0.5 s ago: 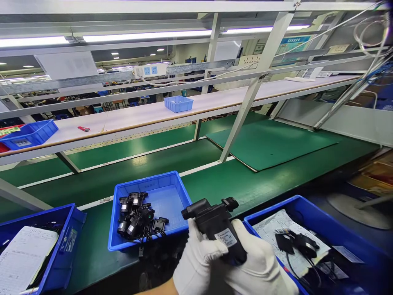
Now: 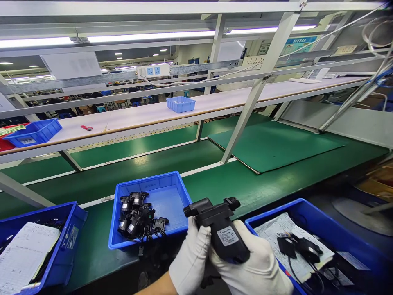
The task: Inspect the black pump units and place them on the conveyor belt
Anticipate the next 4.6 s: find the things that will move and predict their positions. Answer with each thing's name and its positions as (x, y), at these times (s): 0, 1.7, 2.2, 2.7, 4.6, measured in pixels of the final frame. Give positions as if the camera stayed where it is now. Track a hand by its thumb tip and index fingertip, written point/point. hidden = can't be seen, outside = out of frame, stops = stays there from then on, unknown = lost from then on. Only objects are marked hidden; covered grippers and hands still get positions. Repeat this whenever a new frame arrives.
black pump unit with power cable: (218, 228) (272, 141) (203, 185) hidden (183, 193)
blue plastic bin of pumps: (150, 210) (150, 210) (150, 210) (158, 213) (148, 206)
right hand: (206, 232)/(233, 225) (259, 157)/(260, 152) (204, 191)/(209, 194) (183, 191)/(185, 191) (129, 205)/(129, 208)

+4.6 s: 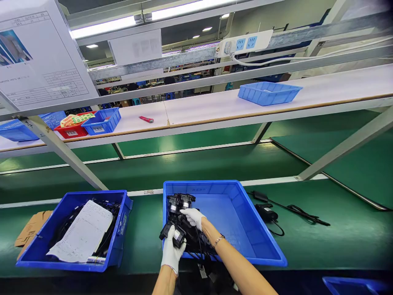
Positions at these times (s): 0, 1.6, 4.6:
black pump unit with power cable: (174, 234) (181, 227) (187, 237)
black pump unit with power cable: (218, 245) (218, 245) (227, 247)
left hand: (173, 226)/(176, 230) (200, 257)/(199, 260) (194, 261)/(189, 271)
right hand: (180, 206)/(180, 209) (188, 244)/(189, 245) (232, 238)/(233, 250)

